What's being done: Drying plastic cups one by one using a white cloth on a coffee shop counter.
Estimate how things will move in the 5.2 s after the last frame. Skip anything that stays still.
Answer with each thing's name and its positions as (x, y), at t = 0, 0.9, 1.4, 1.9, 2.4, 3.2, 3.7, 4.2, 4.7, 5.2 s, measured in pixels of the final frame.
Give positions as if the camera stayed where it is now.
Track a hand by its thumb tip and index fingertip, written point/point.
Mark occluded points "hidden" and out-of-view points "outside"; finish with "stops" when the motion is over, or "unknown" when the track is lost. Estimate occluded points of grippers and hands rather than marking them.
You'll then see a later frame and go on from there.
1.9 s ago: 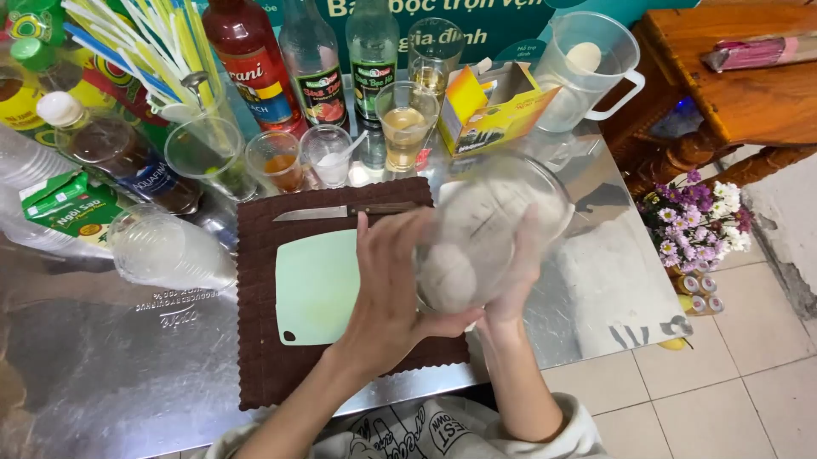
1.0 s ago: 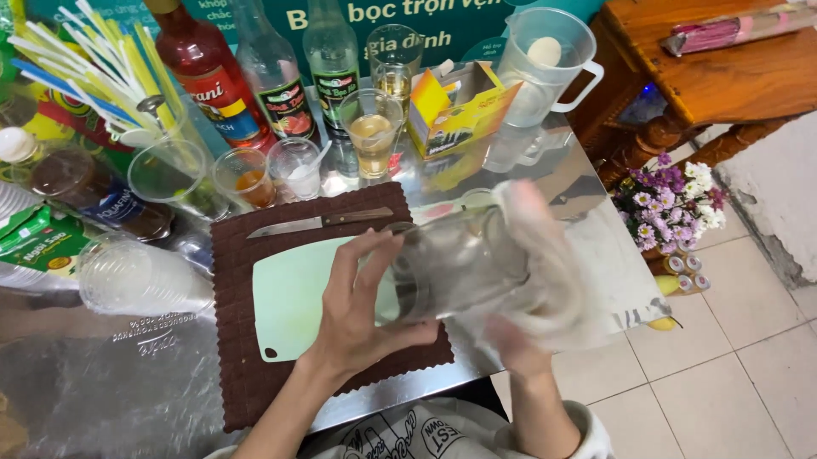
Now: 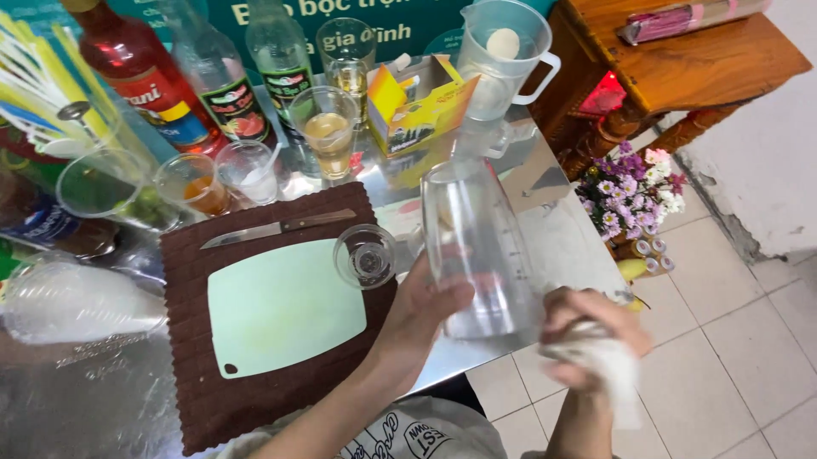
white cloth: (605, 367) (562, 153) (513, 152) (568, 202) (529, 265) (426, 280) (433, 286) (427, 266) (444, 310) (462, 286)
clear plastic shaker body: (477, 249) (498, 147) (448, 144) stops
small clear shaker cap: (369, 259) (369, 259) (369, 259) (369, 259) (370, 258) (384, 252) (390, 239) (408, 250) (424, 266) (448, 256)
left hand: (474, 291)/(468, 234) (374, 350)/(379, 327) (377, 341)/(347, 283) (379, 312)/(367, 260) (364, 254)/(351, 255) (408, 277)/(397, 256) (409, 261)/(394, 202) (408, 283)/(410, 225) (399, 266)/(427, 253) (433, 306)/(439, 246)
right hand: (550, 369)/(575, 298) (541, 137)/(541, 113) (489, 128)/(494, 126) (553, 155)/(555, 138) (559, 210)/(518, 211) (435, 232)/(404, 232) (426, 260)/(423, 235) (412, 271)/(405, 247) (441, 293)/(432, 289) (455, 295)/(458, 294)

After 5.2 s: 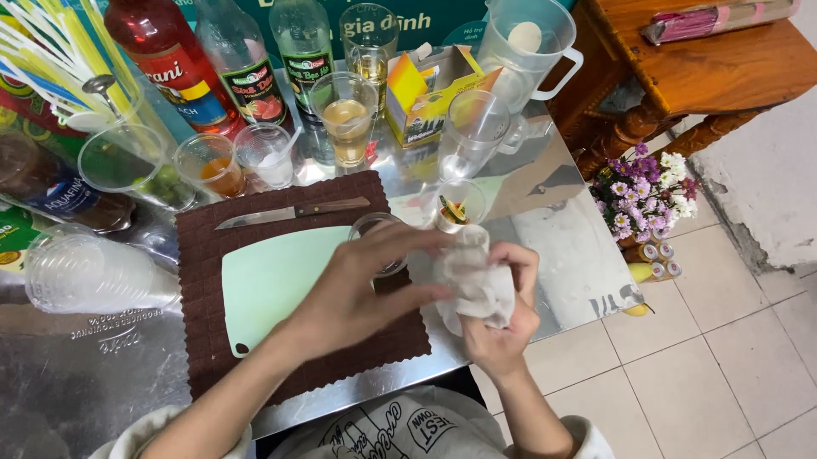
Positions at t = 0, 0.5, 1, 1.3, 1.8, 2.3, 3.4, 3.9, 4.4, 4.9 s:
white cloth: (475, 283) (468, 319) (469, 313) (456, 329) (496, 328) (488, 334) (516, 343) (504, 313) (510, 320) (525, 293)
small clear shaker cap: (465, 252) (463, 278) (465, 277) (451, 278) (384, 239) (474, 121) hidden hidden hidden hidden
clear shaker strainer lid: (378, 242) (378, 242) (378, 242) (378, 242) (378, 242) (378, 242) (378, 242) (384, 243) (480, 193) (480, 207)
left hand: (447, 302)/(456, 242) (443, 286)/(464, 269) (457, 292)/(466, 247) (444, 274)/(471, 271) (389, 255)/(383, 217) (485, 139)/(488, 75) (473, 139)/(466, 135) (380, 289)/(380, 213) (462, 222)/(497, 165) (486, 264)/(478, 166)
right hand: (468, 292)/(471, 291) (484, 309)/(471, 254) (495, 298)/(475, 262) (480, 288)/(459, 261) (558, 263)/(523, 294) (515, 282)/(509, 316) (555, 288)/(539, 304) (547, 287)/(503, 264) (548, 296)/(510, 271) (563, 293)/(540, 254)

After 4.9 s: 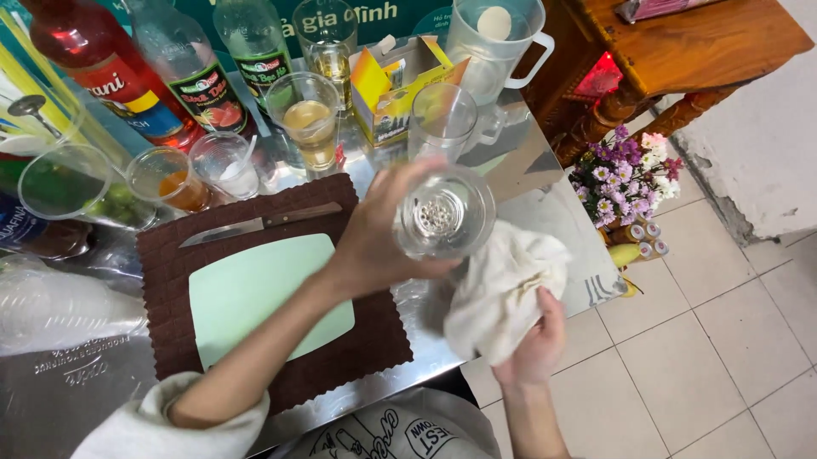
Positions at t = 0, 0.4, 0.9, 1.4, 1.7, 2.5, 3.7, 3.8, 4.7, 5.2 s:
white cloth: (506, 291) (472, 279) (449, 290) (467, 242) (426, 324) (426, 289) (422, 307) (415, 311) (491, 334) (474, 291)
clear shaker strainer lid: (443, 213) (461, 283) (423, 259) (421, 239) (427, 239) (429, 225) (443, 241) (440, 244) (439, 269) (396, 227)
left hand: (459, 267)/(444, 165) (468, 341)/(494, 263) (445, 305)/(442, 218) (430, 253)/(461, 239) (447, 257)/(477, 249) (462, 232)/(489, 206) (455, 289)/(439, 191) (447, 281)/(432, 197) (411, 317)/(439, 215) (402, 268)/(383, 187)
right hand: (542, 289)/(519, 249) (529, 248)/(509, 261) (471, 254)/(442, 264) (454, 260)/(452, 248) (456, 277)/(439, 230) (434, 274)/(441, 278) (426, 313)/(432, 279) (419, 310)/(426, 278) (468, 281)/(469, 246) (516, 244)/(481, 218)

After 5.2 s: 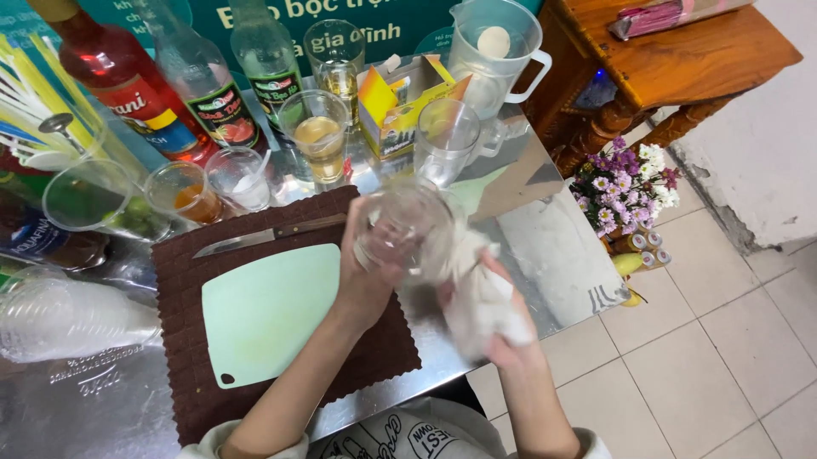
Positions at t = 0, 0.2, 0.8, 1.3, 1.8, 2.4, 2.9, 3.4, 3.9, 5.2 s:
white cloth: (480, 296) (486, 244) (461, 252) (461, 256) (462, 251) (481, 247) (468, 250) (471, 240) (439, 269) (526, 297)
clear shaker strainer lid: (406, 232) (422, 240) (429, 239) (432, 241) (427, 242) (432, 258) (431, 247) (432, 283) (397, 249) (451, 114)
left hand: (413, 271)/(393, 196) (441, 287)/(398, 197) (414, 264)/(388, 220) (442, 279)/(408, 214) (449, 283)/(390, 207) (423, 305)/(416, 228) (438, 324)/(398, 244) (435, 348)/(418, 247) (420, 285)/(363, 219) (472, 142)/(427, 91)
right hand: (520, 249)/(486, 225) (537, 231)/(487, 204) (478, 270)/(469, 298) (474, 273)/(458, 293) (472, 270)/(460, 297) (493, 276)/(485, 241) (485, 281)/(471, 261) (492, 269)/(475, 240) (434, 289)/(429, 254) (560, 293)/(556, 253)

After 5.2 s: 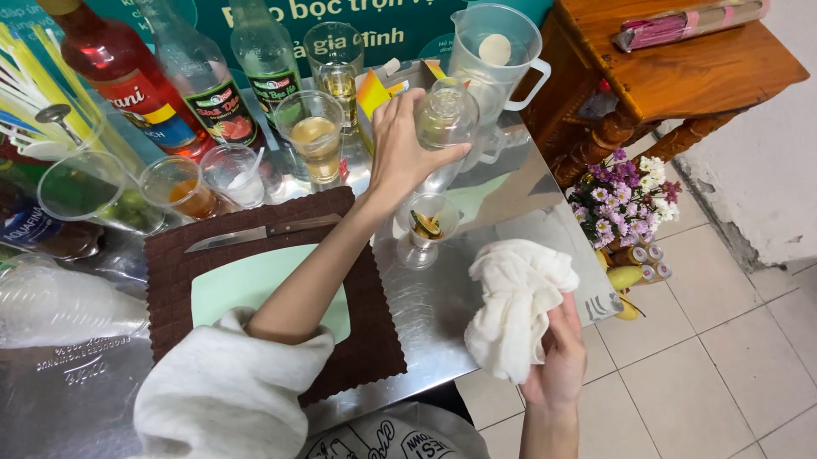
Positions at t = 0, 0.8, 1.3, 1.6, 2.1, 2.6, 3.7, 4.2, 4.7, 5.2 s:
white cloth: (514, 303) (496, 304) (434, 301) (397, 309) (385, 312) (386, 310) (395, 310) (374, 304) (248, 308) (218, 297)
clear plastic cup: (31, 303) (31, 303) (31, 303) (31, 303) (31, 303) (24, 315) outside outside (161, 299) (175, 243)
left hand: (467, 146)/(424, 94) (462, 158)/(411, 86) (290, 291)/(275, 272) (39, 345)/(11, 329) (24, 346)/(29, 344) (36, 345)/(14, 364) outside (36, 322)/outside (181, 355)/(53, 254) (157, 247)/(196, 222)
right hand: (549, 301)/(547, 261) (569, 294)/(516, 265) (443, 296)/(418, 279) (405, 301)/(378, 290) (391, 303)/(377, 279) (391, 301)/(374, 279) (401, 299)/(387, 275) (407, 296)/(381, 261) (267, 326)/(261, 287) (222, 351)/(217, 310)

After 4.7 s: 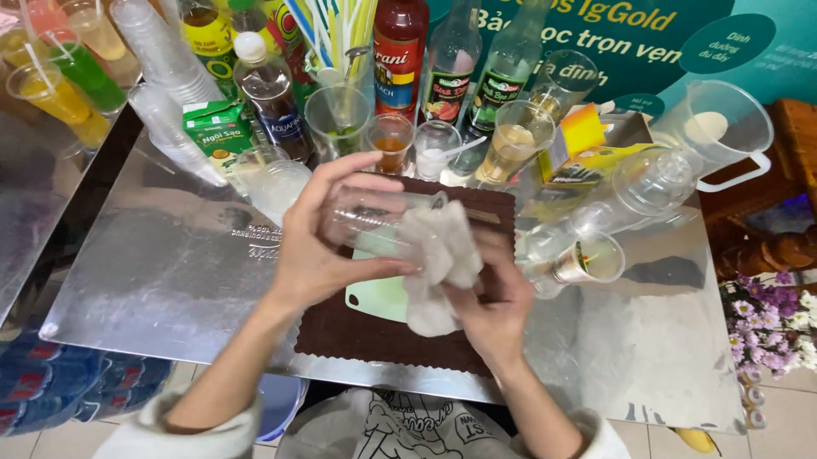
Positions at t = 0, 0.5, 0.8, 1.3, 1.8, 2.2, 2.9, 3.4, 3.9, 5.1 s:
white cloth: (438, 261) (437, 242) (448, 221) (494, 263) (485, 297) (459, 254) (452, 294) (441, 303) (453, 313) hidden
clear plastic cup: (380, 223) (406, 184) (451, 224) (495, 260) (486, 272) (467, 263) (456, 275) (440, 281) (454, 297) (57, 96)
left hand: (414, 274)/(378, 159) (420, 183)/(431, 175) (482, 251)/(448, 205) (523, 307)/(510, 273) (477, 317)/(525, 278) (490, 257)/(476, 248) (436, 275)/(491, 247) (454, 241)/(469, 247) (432, 270)/(452, 213) (13, 75)/outside
right hand: (443, 283)/(458, 249) (424, 286)/(429, 252) (450, 278)/(449, 266) (491, 313)/(495, 315) (513, 306)/(494, 269) (457, 297)/(469, 263) (468, 315)/(461, 271) (447, 327)/(443, 283) (462, 350)/(460, 269) unknown

